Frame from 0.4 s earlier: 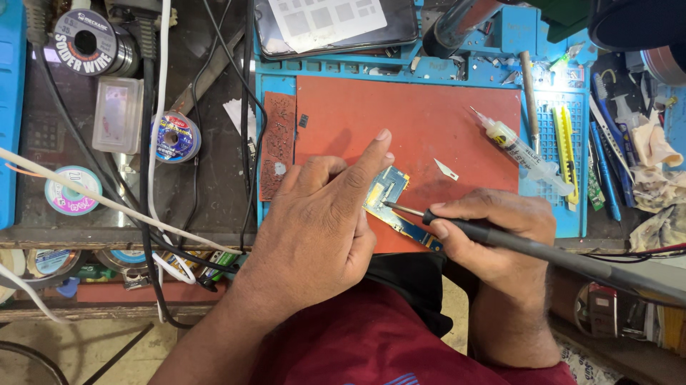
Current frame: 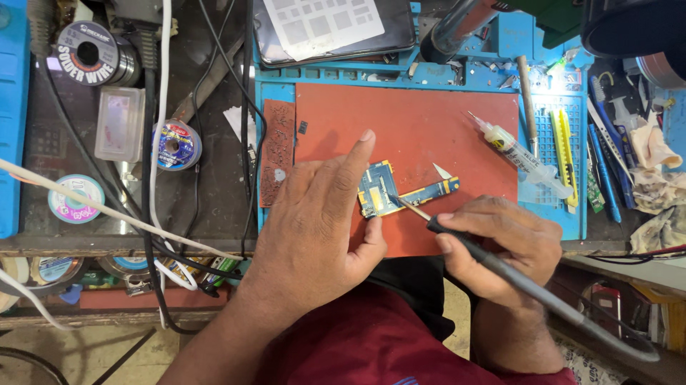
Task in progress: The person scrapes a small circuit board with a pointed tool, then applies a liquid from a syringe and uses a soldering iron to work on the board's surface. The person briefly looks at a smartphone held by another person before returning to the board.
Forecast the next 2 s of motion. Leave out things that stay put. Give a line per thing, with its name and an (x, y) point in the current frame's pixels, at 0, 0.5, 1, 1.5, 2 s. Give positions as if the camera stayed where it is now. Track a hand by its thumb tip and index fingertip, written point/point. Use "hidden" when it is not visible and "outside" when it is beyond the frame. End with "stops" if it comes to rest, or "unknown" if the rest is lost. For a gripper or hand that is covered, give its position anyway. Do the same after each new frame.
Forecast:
right hand: (442, 236)/(451, 216) (434, 238)/(438, 218) (435, 239)/(438, 219) (428, 235)/(435, 215) (430, 234)/(436, 211)

